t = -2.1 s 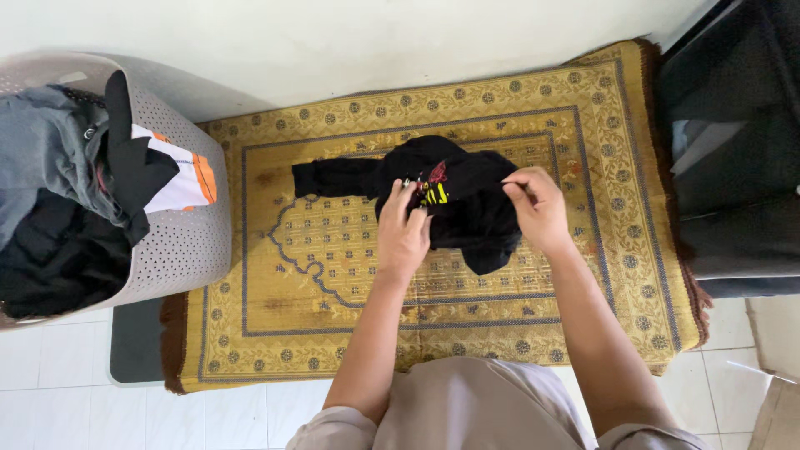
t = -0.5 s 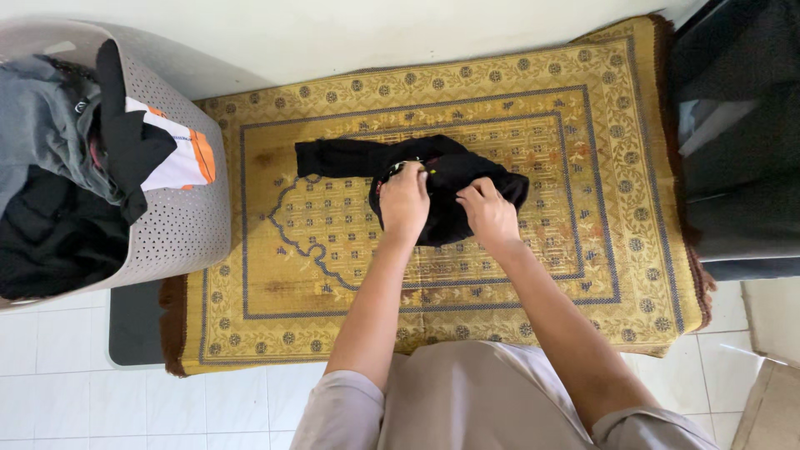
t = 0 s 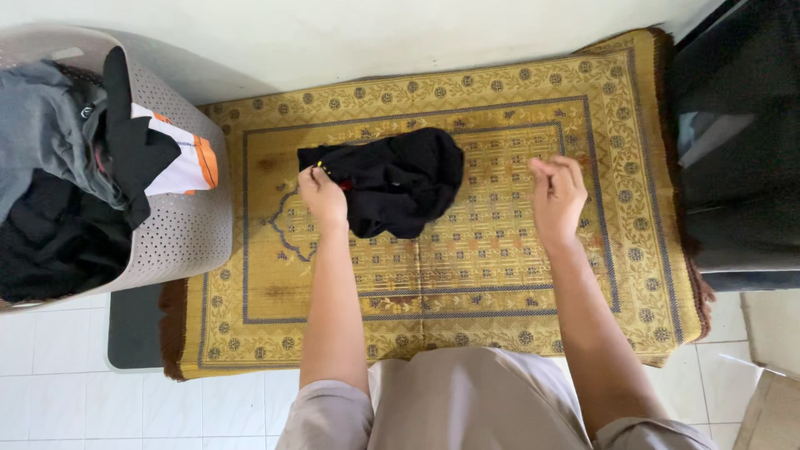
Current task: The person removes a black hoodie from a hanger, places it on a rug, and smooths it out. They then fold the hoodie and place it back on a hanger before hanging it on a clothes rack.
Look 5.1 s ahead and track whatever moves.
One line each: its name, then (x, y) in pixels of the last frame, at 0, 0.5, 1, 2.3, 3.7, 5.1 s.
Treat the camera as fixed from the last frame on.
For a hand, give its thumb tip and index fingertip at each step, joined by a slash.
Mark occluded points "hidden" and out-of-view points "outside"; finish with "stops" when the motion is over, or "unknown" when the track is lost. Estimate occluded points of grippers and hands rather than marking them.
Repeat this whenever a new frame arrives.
black hoodie with colorful print: (394, 181) (400, 193) (392, 196) (426, 195) (438, 188) (452, 225)
left hand: (316, 165)/(319, 164) (410, 242)/(416, 230) (406, 248)/(391, 211) (420, 236)/(415, 230) (353, 232)/(358, 235) (340, 262)/(344, 261)
right hand: (533, 164)/(532, 163) (423, 229)/(414, 216) (413, 175)/(406, 162) (435, 217)/(434, 206) (525, 183)/(530, 173) (552, 232)/(547, 239)

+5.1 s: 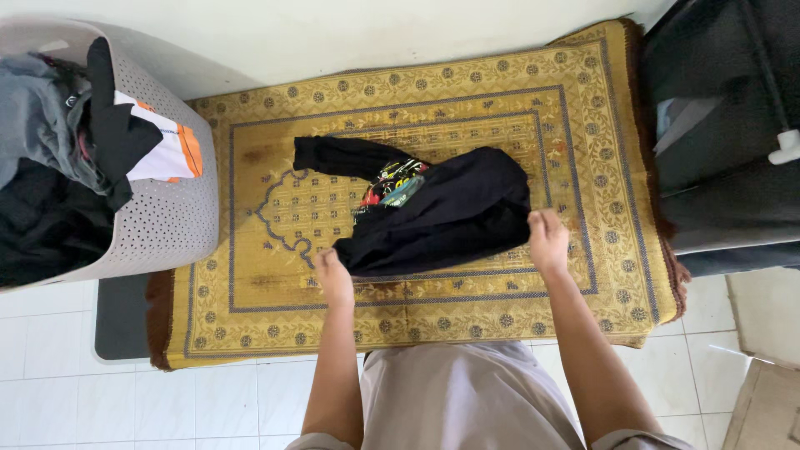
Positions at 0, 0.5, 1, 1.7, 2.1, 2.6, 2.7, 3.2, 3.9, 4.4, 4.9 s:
black hoodie with colorful print: (438, 210) (442, 218) (438, 206) (451, 212) (439, 216) (420, 212) (414, 217) (413, 206) (405, 215) stops
left hand: (329, 247)/(334, 248) (410, 229)/(398, 200) (346, 170)/(348, 170) (405, 252)/(403, 239) (381, 225)/(367, 204) (326, 193)/(327, 191) (309, 186)/(306, 183) (320, 207)/(318, 212) (317, 224)/(307, 210) (384, 223)/(373, 214) (363, 216)/(344, 229)
right hand: (534, 214)/(530, 222) (464, 230)/(471, 189) (565, 198)/(562, 190) (534, 215)/(539, 197) (464, 213)/(461, 206) (478, 234)/(483, 235) (513, 227)/(519, 229) (523, 206)/(532, 201) (411, 241)/(395, 226) (396, 225)/(401, 221) (424, 190)/(424, 182)

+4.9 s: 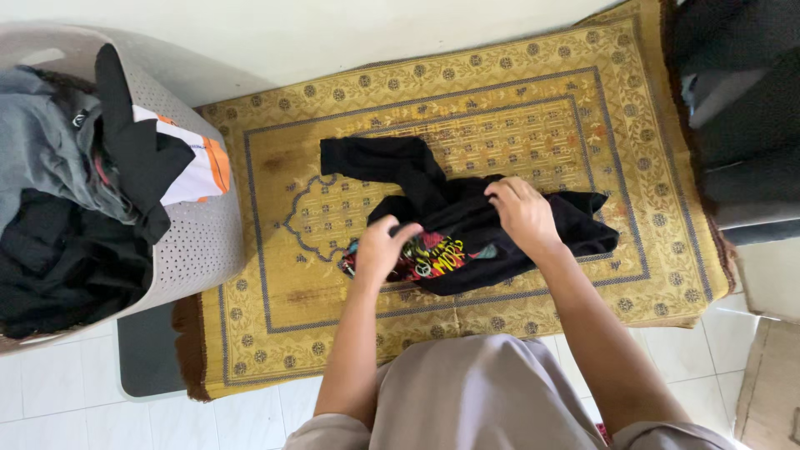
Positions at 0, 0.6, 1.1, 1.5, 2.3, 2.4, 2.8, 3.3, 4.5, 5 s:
left hand: (419, 229)/(396, 243) (363, 213)/(357, 214) (447, 222)/(429, 206) (421, 178)/(414, 177) (391, 210)/(392, 197) (416, 215)/(418, 206) (447, 218)/(443, 197) (464, 215)/(439, 198) (403, 183)/(407, 190) (403, 192)/(395, 192)
right hand: (491, 200)/(492, 191) (489, 229)/(475, 210) (483, 221)/(492, 196) (495, 200)/(499, 165) (475, 200)/(489, 188) (475, 200)/(486, 192) (486, 171)/(479, 175) (486, 166)/(474, 170) (444, 220)/(438, 200) (485, 159)/(477, 164)

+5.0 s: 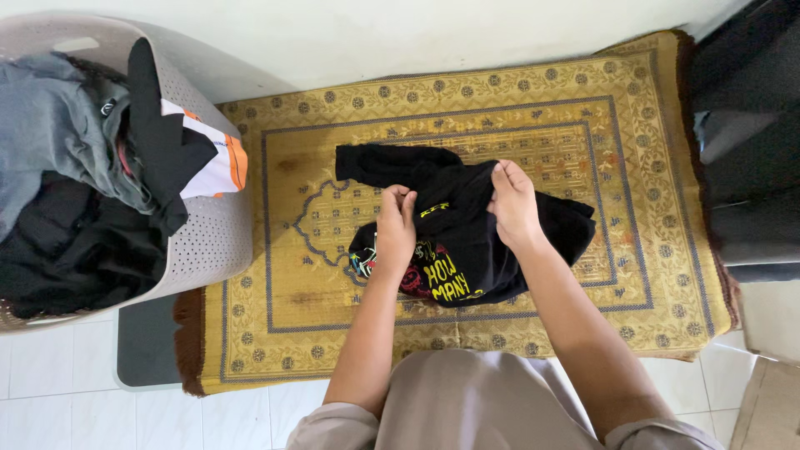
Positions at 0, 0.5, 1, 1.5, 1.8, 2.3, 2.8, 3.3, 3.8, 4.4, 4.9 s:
left hand: (412, 194)/(404, 194) (434, 220)/(429, 208) (434, 220)/(433, 214) (390, 201)/(396, 200) (407, 206)/(410, 203) (400, 212)/(406, 208) (403, 219)/(402, 209) (421, 236)/(411, 205) (408, 231)/(418, 207) (403, 214)/(400, 199) (418, 204)/(401, 195)
right hand: (496, 167)/(488, 172) (494, 179)/(488, 183) (501, 175)/(495, 178) (493, 191)/(497, 182) (468, 213)/(455, 203) (456, 237)/(459, 209) (447, 246)/(452, 234) (438, 234)/(446, 220) (471, 188)/(464, 187) (456, 178)/(465, 185) (447, 231)/(443, 204)

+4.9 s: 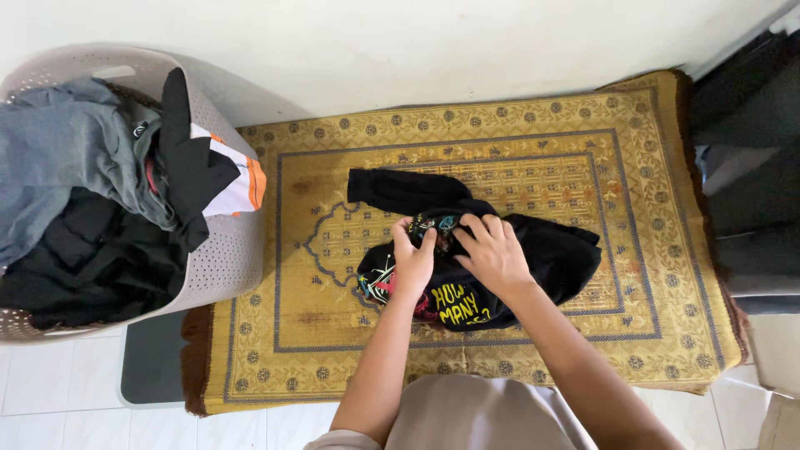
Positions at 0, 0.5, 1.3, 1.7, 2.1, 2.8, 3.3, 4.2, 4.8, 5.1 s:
black hoodie with colorful print: (465, 260) (469, 260) (492, 258) (522, 264) (533, 271) (520, 272) (519, 266) (506, 265) (521, 266) (518, 263)
left hand: (433, 230)/(417, 221) (434, 235)/(421, 218) (399, 231)/(399, 236) (510, 238)/(488, 223) (514, 233)/(515, 238) (537, 245)/(519, 230) (540, 250)/(515, 235) (507, 236)/(511, 236) (534, 245)/(508, 219) (538, 245)/(512, 219)
right hand: (461, 257)/(457, 230) (466, 245)/(465, 238) (627, 199)/(623, 203) (605, 217)/(606, 215) (576, 262)/(584, 257) (554, 244)/(553, 235) (559, 227)/(542, 226) (537, 241)/(527, 236) (568, 249)/(575, 235) (567, 246)/(572, 237)

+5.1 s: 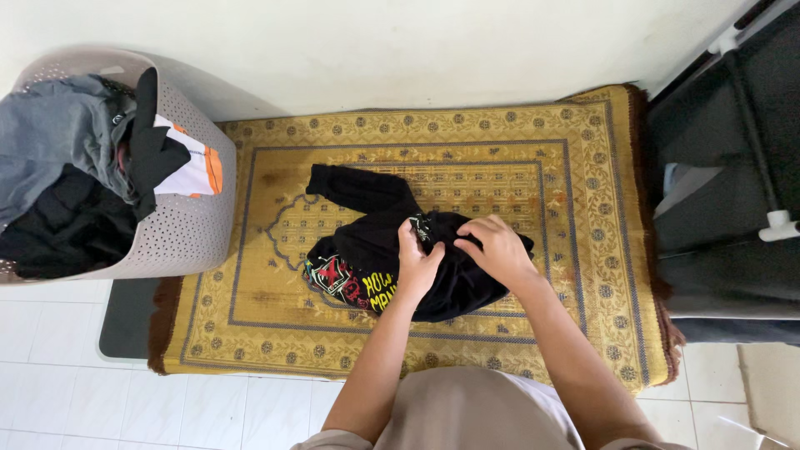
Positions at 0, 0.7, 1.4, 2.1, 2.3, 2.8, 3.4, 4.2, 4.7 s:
black hoodie with colorful print: (419, 257) (419, 256) (419, 261) (419, 261) (420, 261) (418, 261) (429, 258) (437, 254) (444, 254)
left hand: (443, 242)/(421, 217) (442, 241)/(417, 226) (437, 230)/(434, 230) (438, 242)/(441, 215) (437, 236)/(435, 227) (433, 227)/(425, 216) (391, 279)/(363, 242) (399, 268)/(371, 241) (419, 267)/(414, 264)
right hand: (460, 244)/(467, 236) (507, 203)/(504, 199) (466, 221)/(467, 217) (457, 229)/(455, 213) (471, 220)/(469, 215) (457, 239)/(459, 206) (532, 207)/(562, 184) (554, 201)/(554, 185) (445, 248)/(447, 208)

